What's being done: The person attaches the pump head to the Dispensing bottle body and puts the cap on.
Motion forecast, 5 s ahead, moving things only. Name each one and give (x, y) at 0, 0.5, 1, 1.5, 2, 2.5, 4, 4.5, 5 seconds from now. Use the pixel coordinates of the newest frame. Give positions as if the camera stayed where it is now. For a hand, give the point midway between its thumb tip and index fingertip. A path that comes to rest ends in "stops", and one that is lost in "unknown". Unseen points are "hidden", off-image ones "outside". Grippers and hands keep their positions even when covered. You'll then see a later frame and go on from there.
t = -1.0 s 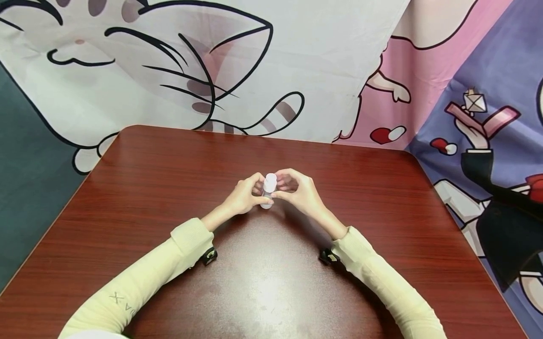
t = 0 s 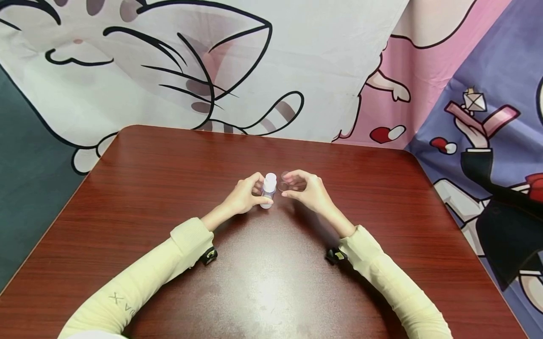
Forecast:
right hand: (282, 186) (286, 184) (290, 180) (289, 178) (286, 175) (284, 177) stops

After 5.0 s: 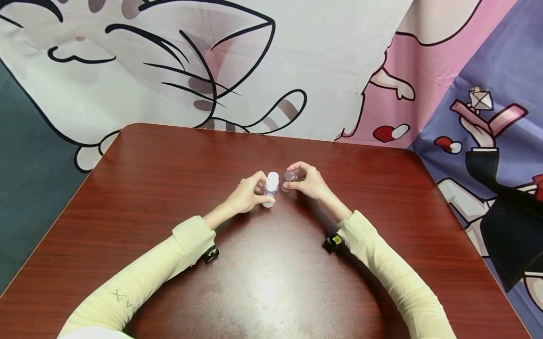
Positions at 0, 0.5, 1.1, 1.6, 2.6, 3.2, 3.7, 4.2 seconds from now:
clear plastic cap: (288, 180) (287, 180) (286, 181) (285, 179) (285, 174) (287, 170) stops
right hand: (285, 178) (283, 179) (281, 179) (281, 176) (281, 172) (283, 168) (284, 166) (285, 162)

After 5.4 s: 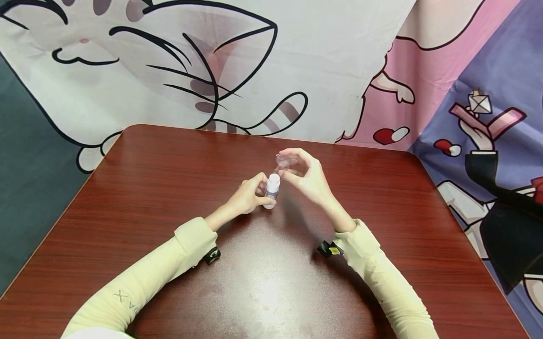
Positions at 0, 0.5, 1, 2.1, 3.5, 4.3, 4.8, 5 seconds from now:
clear plastic cap: (283, 165) (279, 167) (277, 170) (276, 176) stops
right hand: (278, 163) (276, 166) (275, 169) (273, 177) (272, 182) stops

